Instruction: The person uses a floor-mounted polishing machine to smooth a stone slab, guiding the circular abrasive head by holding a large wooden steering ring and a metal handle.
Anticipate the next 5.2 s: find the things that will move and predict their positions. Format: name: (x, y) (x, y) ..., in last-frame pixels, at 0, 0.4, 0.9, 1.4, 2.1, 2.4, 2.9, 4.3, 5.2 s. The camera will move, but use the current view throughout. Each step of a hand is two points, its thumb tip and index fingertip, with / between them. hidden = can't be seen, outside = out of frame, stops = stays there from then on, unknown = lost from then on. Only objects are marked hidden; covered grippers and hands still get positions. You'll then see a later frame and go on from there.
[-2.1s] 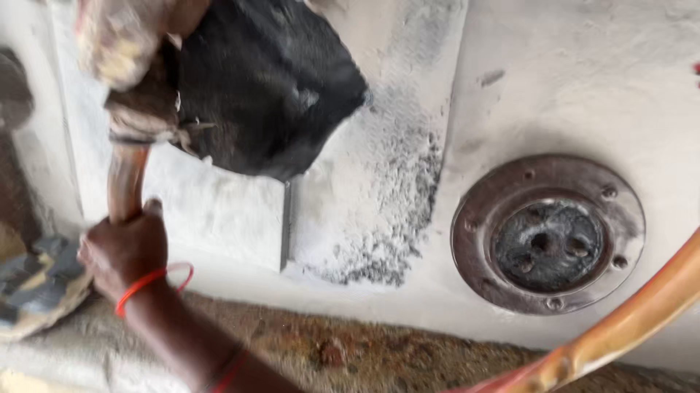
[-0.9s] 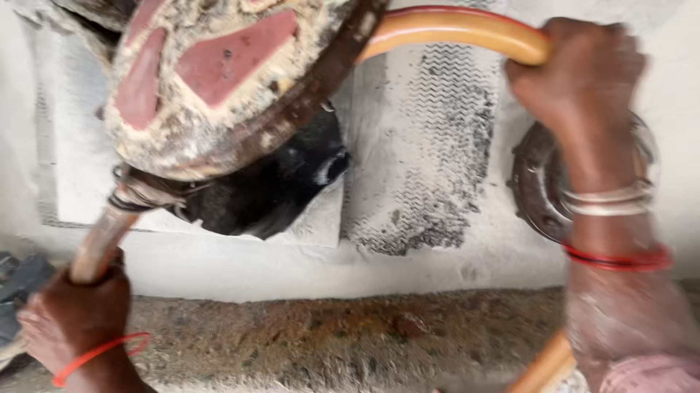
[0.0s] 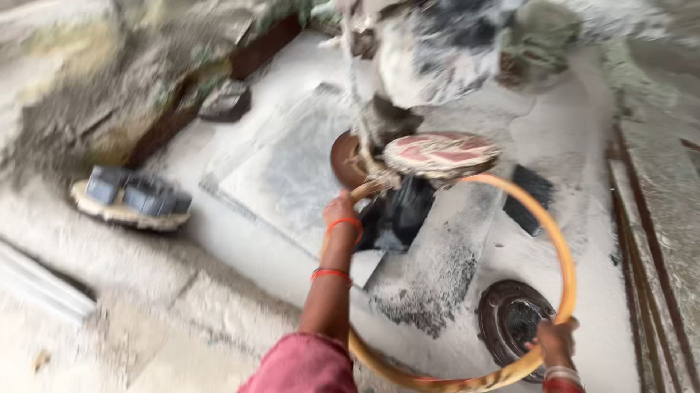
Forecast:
stone polishing machine with orange ring handle: (432, 164) (455, 169) (476, 162) (483, 162) (465, 177) (457, 181) (458, 168) (405, 126) (352, 112)
left hand: (346, 206)/(346, 200) (380, 222)/(376, 214) (409, 221)/(405, 213) (421, 222)/(416, 215) (383, 226)/(383, 225) (370, 224)/(370, 225) (370, 214)/(369, 213) (318, 152)/(318, 152) (249, 131)/(251, 133)
right hand: (540, 317)/(563, 315) (571, 312)/(597, 314) (602, 298)/(615, 293) (610, 295)/(624, 294) (582, 329)/(604, 332) (582, 298)/(590, 304) (566, 275)/(566, 269) (513, 250)/(519, 250) (438, 258)/(445, 258)

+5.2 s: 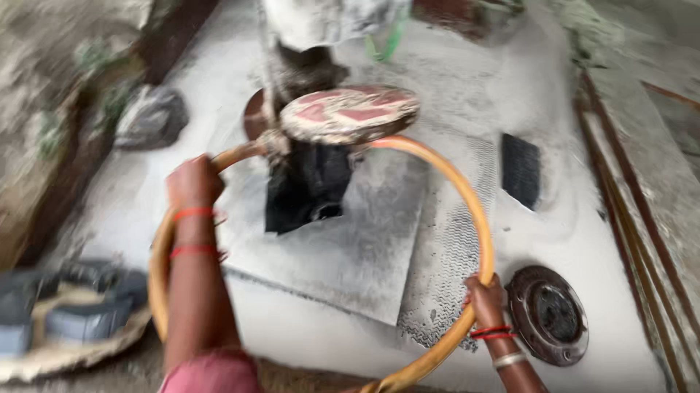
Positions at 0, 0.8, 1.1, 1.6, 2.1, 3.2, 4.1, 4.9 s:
stone polishing machine with orange ring handle: (341, 129) (368, 145) (401, 136) (441, 133) (466, 127) (403, 155) (296, 181) (329, 198)
left hand: (210, 175)/(211, 175) (248, 206)/(246, 207) (294, 208)/(289, 208) (331, 210)/(315, 208) (357, 210)/(343, 209) (281, 224)/(272, 220) (116, 239)/(116, 229) (168, 286)/(161, 282)
right hand: (467, 282)/(473, 280) (502, 282)/(505, 278) (529, 261)/(531, 262) (549, 241)/(551, 236) (574, 224)/(572, 220) (527, 292)/(535, 293) (430, 374)/(440, 370) (483, 347)/(486, 345)

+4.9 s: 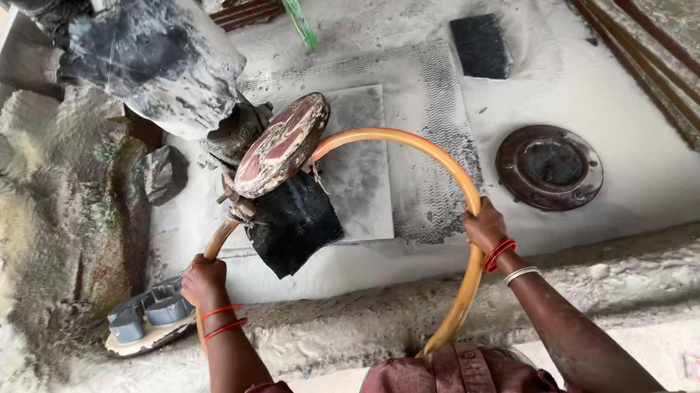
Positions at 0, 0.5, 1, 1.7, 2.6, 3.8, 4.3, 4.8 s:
stone polishing machine with orange ring handle: (282, 153) (330, 132) (368, 106) (408, 73) (389, 78) (287, 134) (258, 158) (267, 175)
left hand: (212, 260)/(210, 261) (268, 249)/(264, 249) (323, 216)/(321, 219) (372, 174)/(369, 175) (348, 171)/(349, 170) (219, 217)/(219, 214) (184, 249)/(187, 248) (251, 204)/(246, 204)
right hand: (467, 210)/(473, 209) (517, 173)/(523, 173) (564, 135)/(568, 134) (594, 96)/(602, 100) (570, 113)/(584, 113) (455, 212)/(475, 205) (442, 248)/(457, 233) (443, 249)/(455, 234)

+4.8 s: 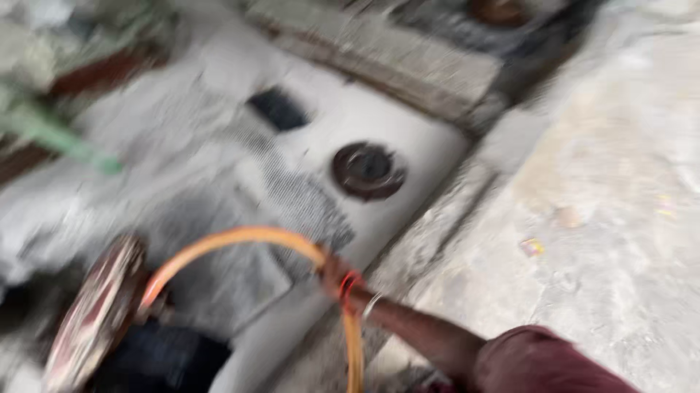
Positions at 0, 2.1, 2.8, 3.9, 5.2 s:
stone polishing machine with orange ring handle: (101, 317) (145, 334) outside (193, 310) (255, 258)
left hand: (95, 365)/(89, 370) outside outside outside outside

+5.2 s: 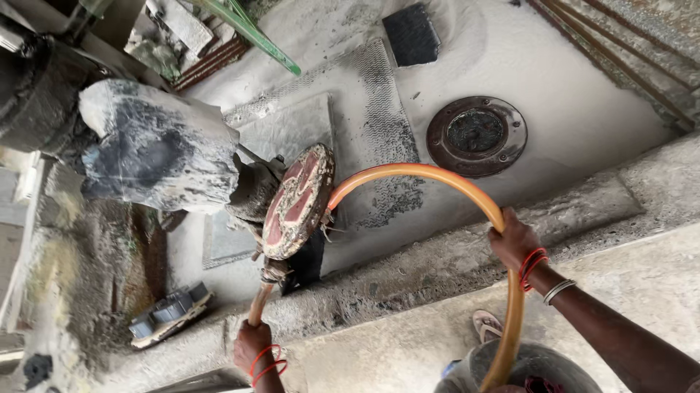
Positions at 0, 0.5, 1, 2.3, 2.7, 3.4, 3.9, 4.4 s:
stone polishing machine with orange ring handle: (297, 205) (309, 194) (317, 201) (326, 188) (318, 201) (328, 181) (339, 161) (334, 166)
left hand: (256, 323)/(253, 324) (279, 318)/(273, 325) (293, 313)/(282, 326) (302, 309)/(294, 326) (291, 325)/(275, 340) (307, 311)/(294, 324) (314, 287)/(303, 302) (307, 296)/(294, 311)
right hand: (491, 229)/(498, 221) (466, 182)/(477, 160) (427, 157)/(433, 153) (439, 134)/(443, 134) (433, 152)/(437, 151) (440, 124)/(445, 123) (449, 104)/(451, 105) (449, 105)/(450, 107)

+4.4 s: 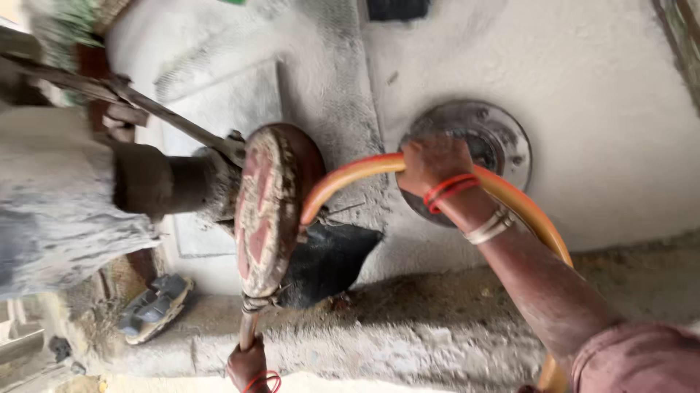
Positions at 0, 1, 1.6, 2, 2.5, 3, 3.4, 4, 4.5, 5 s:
stone polishing machine with orange ring handle: (268, 213) (252, 231) (254, 210) (261, 174) (257, 154) (255, 175) (247, 202) (238, 230) (242, 221) (268, 163)
left hand: (259, 329)/(249, 339) (236, 333)/(228, 340) (250, 335)/(240, 343) (263, 314)/(255, 322) (262, 299)/(254, 311) (253, 304)/(247, 314) (238, 317)/(233, 323) (224, 333)/(219, 337) (231, 329)/(226, 336) (265, 288)/(266, 300)
right hand: (408, 162)/(413, 158) (383, 215)/(388, 208) (380, 158)/(386, 153) (391, 107)/(399, 102) (389, 81)/(394, 73) (378, 118)/(386, 110) (362, 165)/(373, 154) (346, 212)/(357, 203) (355, 191)/(363, 184) (391, 97)/(395, 86)

